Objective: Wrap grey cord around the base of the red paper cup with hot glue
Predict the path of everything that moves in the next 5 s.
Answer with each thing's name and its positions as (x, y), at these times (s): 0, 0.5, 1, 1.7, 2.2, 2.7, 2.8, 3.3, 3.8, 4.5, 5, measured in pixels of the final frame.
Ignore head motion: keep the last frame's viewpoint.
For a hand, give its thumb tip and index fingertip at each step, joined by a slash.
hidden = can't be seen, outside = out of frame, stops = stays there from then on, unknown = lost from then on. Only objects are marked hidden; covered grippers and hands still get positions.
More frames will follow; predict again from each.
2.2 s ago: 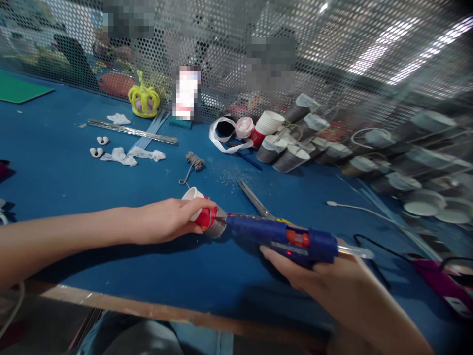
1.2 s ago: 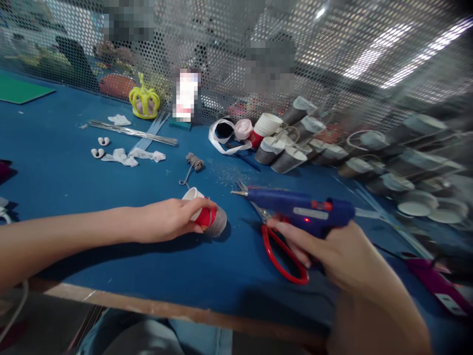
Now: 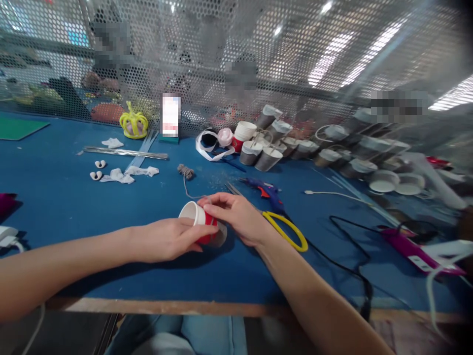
red paper cup: (205, 224) (206, 229) (205, 234) (209, 237) (210, 235) (212, 229) (214, 224) (198, 192) (201, 194) (200, 196) (198, 200)
grey cord: (185, 182) (201, 182) (201, 182) (193, 186) (192, 184) (191, 183) (190, 183) (188, 172) stops
left hand: (202, 245)/(218, 233) (205, 239)/(213, 217) (206, 234)/(211, 218) (205, 246)/(219, 230) (205, 250)/(223, 240) (208, 246)/(225, 238) (209, 240)/(225, 230) (200, 195)/(200, 177) (198, 203)/(198, 194) (201, 206)/(201, 195) (201, 204)/(198, 198)
right hand: (202, 205)/(200, 207) (224, 189)/(219, 197) (225, 187)/(223, 193) (210, 197)/(210, 206) (203, 202)/(204, 213) (200, 200)/(210, 213) (201, 196)/(211, 208) (211, 186)/(208, 190) (214, 184)/(205, 194) (203, 203)/(207, 194) (203, 207)/(205, 193)

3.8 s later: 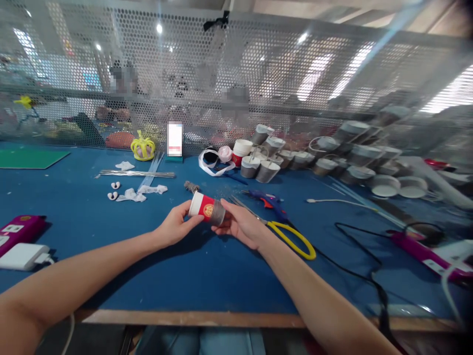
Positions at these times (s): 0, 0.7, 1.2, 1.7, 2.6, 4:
red paper cup: (208, 208) (207, 210) (206, 214) (206, 213) (204, 215) (210, 228)
left hand: (206, 216)/(205, 208) (209, 219)/(208, 209) (208, 217)/(205, 212) (209, 220)/(209, 215) (208, 214)/(210, 217) (215, 229)/(202, 240)
right hand: (219, 198)/(211, 208) (210, 217)/(213, 208) (210, 220)/(211, 207) (213, 224)/(214, 206) (213, 226)/(213, 206) (205, 214)/(206, 218)

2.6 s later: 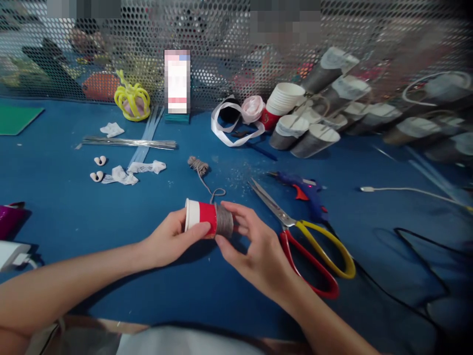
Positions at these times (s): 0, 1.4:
red paper cup: (208, 219) (214, 243)
left hand: (212, 223)/(217, 219) (221, 248)/(202, 255)
right hand: (219, 234)/(222, 205) (209, 224)/(210, 226)

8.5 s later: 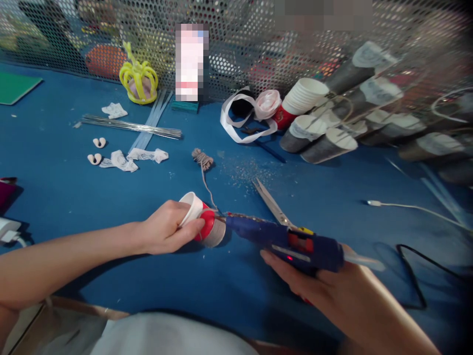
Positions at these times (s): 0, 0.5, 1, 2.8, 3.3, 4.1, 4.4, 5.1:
red paper cup: (205, 222) (204, 217) (205, 222) (205, 220) (205, 222) (206, 230) (208, 235) (210, 247)
blue hot glue gun: (292, 245) (283, 261) (290, 237) (293, 260) (353, 206) (311, 191) stops
left hand: (203, 220)/(190, 239) (204, 211)/(199, 233) (202, 221)/(188, 240) (202, 218)/(198, 238) (201, 221)/(185, 237) (201, 238)/(186, 251) (201, 245)/(191, 257) (209, 244)/(192, 261)
right hand: (268, 252)/(269, 259) (264, 257)/(265, 273) (265, 249)/(272, 272) (272, 257)/(266, 281) (307, 215)/(317, 224) (260, 188)/(248, 204) (217, 202)/(204, 208) (203, 235)/(208, 223)

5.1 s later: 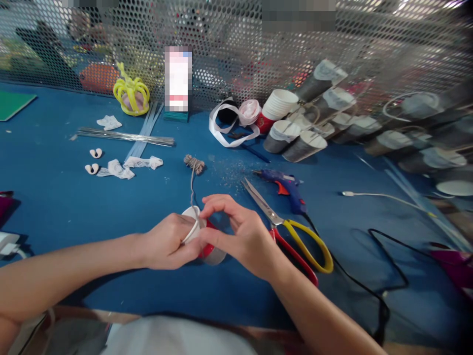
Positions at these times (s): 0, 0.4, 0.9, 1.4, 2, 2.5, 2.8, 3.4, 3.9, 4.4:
red paper cup: (205, 241) (207, 232) (204, 231) (206, 233) (206, 237) (206, 239) (206, 240) (206, 233) (202, 215) (200, 231)
left hand: (205, 238)/(190, 255) (208, 231)/(191, 247) (206, 221)/(186, 239) (203, 233)/(183, 248) (200, 244)/(182, 255) (199, 247)/(181, 258) (199, 248)/(181, 259) (201, 242)/(190, 256) (203, 208)/(206, 218) (210, 215)/(196, 235)
right hand: (199, 230)/(202, 219) (213, 217)/(218, 223) (222, 205)/(219, 203) (214, 209)/(213, 204) (211, 212)/(210, 209) (209, 213)/(207, 210) (208, 215)/(207, 210) (217, 200)/(211, 200) (209, 221)/(207, 200) (220, 217)/(188, 207)

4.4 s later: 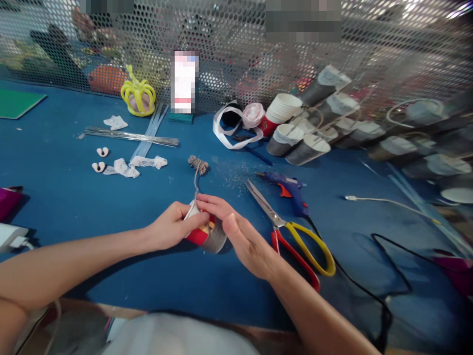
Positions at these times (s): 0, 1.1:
red paper cup: (205, 230) (202, 212)
blue hot glue gun: (290, 185) (287, 196)
left hand: (214, 215)/(200, 234) (200, 208)/(188, 226)
right hand: (225, 216)/(193, 206) (265, 213)/(267, 218)

